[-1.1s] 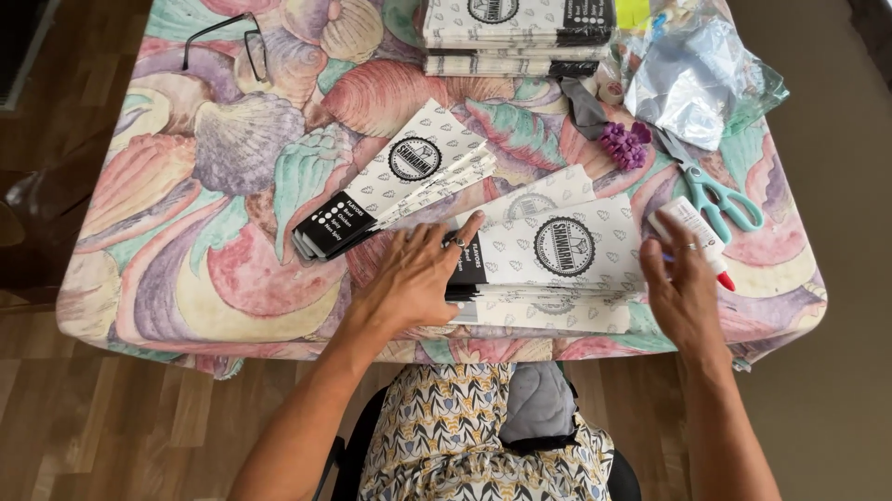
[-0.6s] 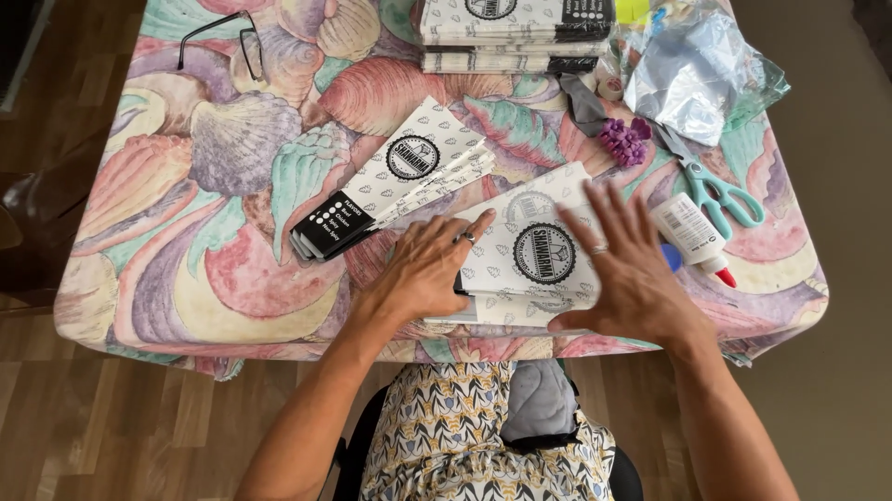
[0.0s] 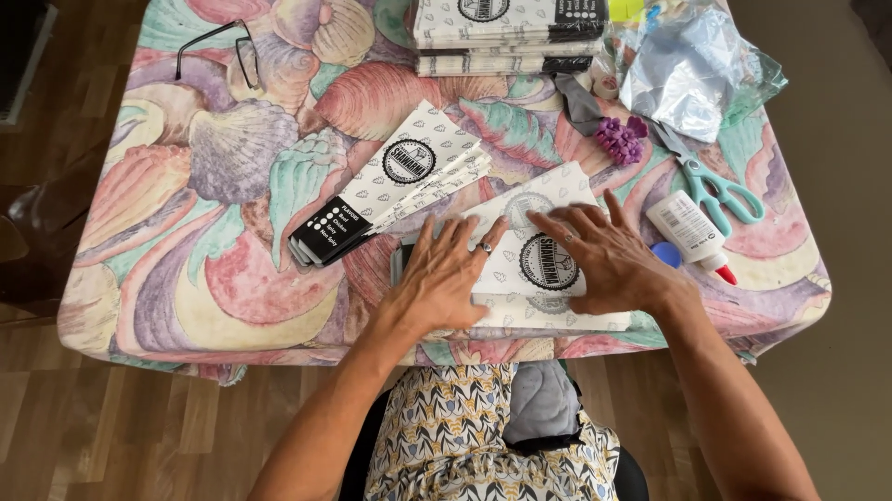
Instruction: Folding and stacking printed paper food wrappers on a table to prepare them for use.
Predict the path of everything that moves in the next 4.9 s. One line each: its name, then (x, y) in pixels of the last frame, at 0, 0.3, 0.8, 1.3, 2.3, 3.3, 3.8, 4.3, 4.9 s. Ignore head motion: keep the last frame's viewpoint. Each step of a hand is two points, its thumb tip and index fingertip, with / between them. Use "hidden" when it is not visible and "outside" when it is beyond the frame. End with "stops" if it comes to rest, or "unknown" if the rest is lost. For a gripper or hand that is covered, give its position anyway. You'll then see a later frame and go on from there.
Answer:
printed paper wrapper: hidden hidden hidden hidden hidden (563, 266) (545, 249) (540, 258) (533, 253)
bunch of folded printed wrappers: hidden hidden hidden hidden (390, 176) (550, 318) (565, 496) (564, 394) (547, 332)
left hand: (487, 314)/(489, 255) (510, 276)/(506, 229) (455, 278)/(418, 224) (446, 283)/(410, 242) (379, 222)/(372, 214) (513, 264)/(506, 257) (497, 206)/(488, 205) (507, 289)/(506, 262) (530, 351)/(524, 337)
right hand: (571, 306)/(528, 210) (508, 289)/(510, 231) (551, 284)/(580, 221) (600, 285)/(630, 231) (561, 286)/(560, 218) (568, 271)/(582, 240) (600, 483)/outside (587, 391)/(596, 391) (563, 354)/(561, 333)

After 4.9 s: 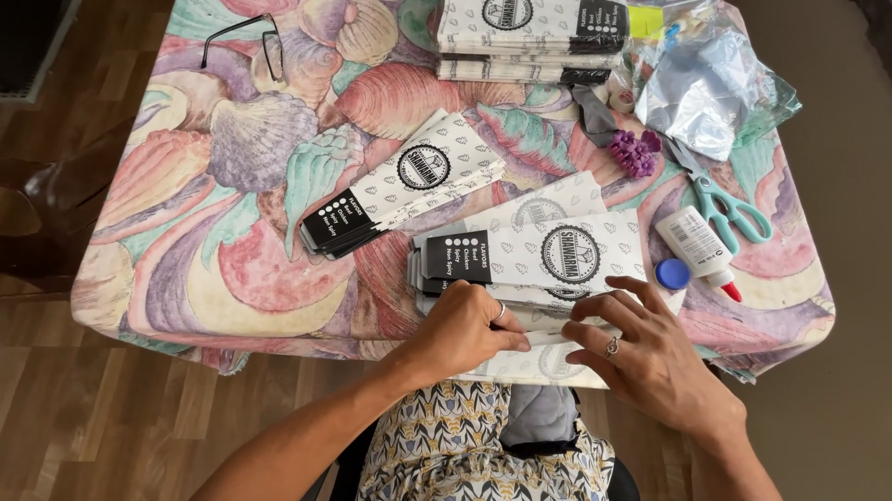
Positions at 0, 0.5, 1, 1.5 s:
printed paper wrapper: (544, 355) (541, 357) (559, 252) (556, 240)
bunch of folded printed wrappers: (551, 331) (551, 336) (550, 430) (545, 442)
left hand: (533, 349)/(528, 335) (538, 358)/(530, 345) (529, 199)/(515, 196) (508, 223)/(502, 224)
right hand: (566, 353)/(565, 333) (560, 352)/(572, 344) (555, 491)/(573, 485) (543, 471)/(568, 463)

